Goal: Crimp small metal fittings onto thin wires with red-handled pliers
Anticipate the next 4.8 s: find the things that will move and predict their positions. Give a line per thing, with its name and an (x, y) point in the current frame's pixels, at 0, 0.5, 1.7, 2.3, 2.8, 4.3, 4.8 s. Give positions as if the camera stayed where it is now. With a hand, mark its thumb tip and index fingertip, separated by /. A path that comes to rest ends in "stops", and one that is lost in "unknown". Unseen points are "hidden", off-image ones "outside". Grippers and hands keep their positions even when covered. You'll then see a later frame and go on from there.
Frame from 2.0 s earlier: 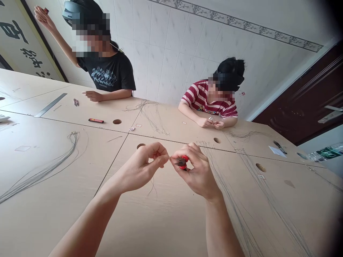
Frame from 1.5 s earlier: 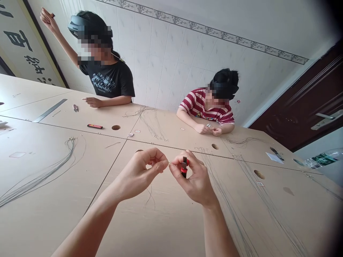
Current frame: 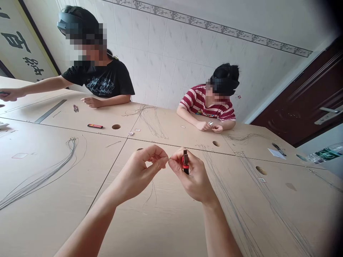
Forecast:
right hand: (170, 161)/(173, 168) (172, 163)/(175, 170) (177, 165)/(176, 170) (173, 163)/(178, 171) (177, 166)/(174, 170) (173, 164)/(173, 170) (172, 162)/(177, 170)

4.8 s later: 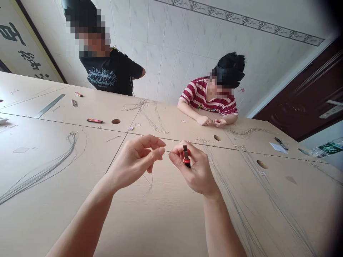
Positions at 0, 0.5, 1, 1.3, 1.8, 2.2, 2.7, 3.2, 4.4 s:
left hand: (165, 149)/(164, 151) (166, 155)/(162, 153) (162, 157)/(159, 148) (165, 158)/(164, 147) (166, 154)/(162, 155) (162, 152)/(161, 153) (163, 155)/(162, 161) (164, 153)/(161, 159) (163, 153)/(159, 157)

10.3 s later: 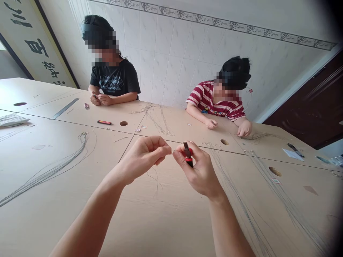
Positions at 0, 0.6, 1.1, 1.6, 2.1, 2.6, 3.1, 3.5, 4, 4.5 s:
left hand: (170, 148)/(166, 158) (172, 149)/(166, 156) (169, 141)/(169, 151) (168, 146)/(168, 156) (168, 147)/(166, 158) (169, 147)/(165, 157) (169, 148)/(165, 158) (169, 148)/(165, 158) (171, 150)/(167, 157) (170, 152)/(167, 159)

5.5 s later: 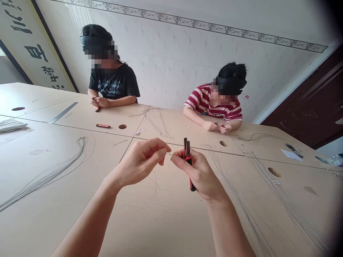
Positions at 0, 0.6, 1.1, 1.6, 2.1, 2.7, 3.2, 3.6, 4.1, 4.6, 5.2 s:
red-handled pliers: (188, 157) (188, 158) (188, 159) (190, 158) (189, 158) (183, 163) (183, 163) (183, 163) (181, 162) (185, 160) (181, 162)
left hand: (162, 151)/(168, 156) (164, 155)/(162, 162) (164, 154)/(161, 160) (166, 158)/(161, 165) (165, 156)/(164, 160) (165, 157)/(161, 163) (167, 155)/(163, 162) (167, 155)/(162, 162) (167, 155)/(160, 162) (164, 159)/(166, 156) (167, 154)/(164, 162)

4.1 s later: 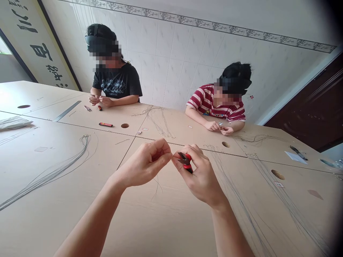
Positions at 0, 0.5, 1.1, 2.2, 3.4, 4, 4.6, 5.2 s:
red-handled pliers: (185, 162) (188, 161) (184, 163) (188, 161) (194, 160) (194, 160) (191, 161) (194, 154)
left hand: (171, 154)/(164, 162) (167, 159)/(169, 156) (171, 154)/(167, 162) (171, 154)/(168, 159) (170, 153)/(167, 160) (172, 157)/(169, 160) (172, 153)/(168, 160) (172, 153)/(173, 149)
right hand: (175, 159)/(178, 165) (175, 158)/(179, 165) (179, 159)/(178, 163) (179, 157)/(181, 164) (179, 156)/(185, 165) (179, 155)/(186, 165) (177, 157)/(182, 165) (179, 152)/(183, 160)

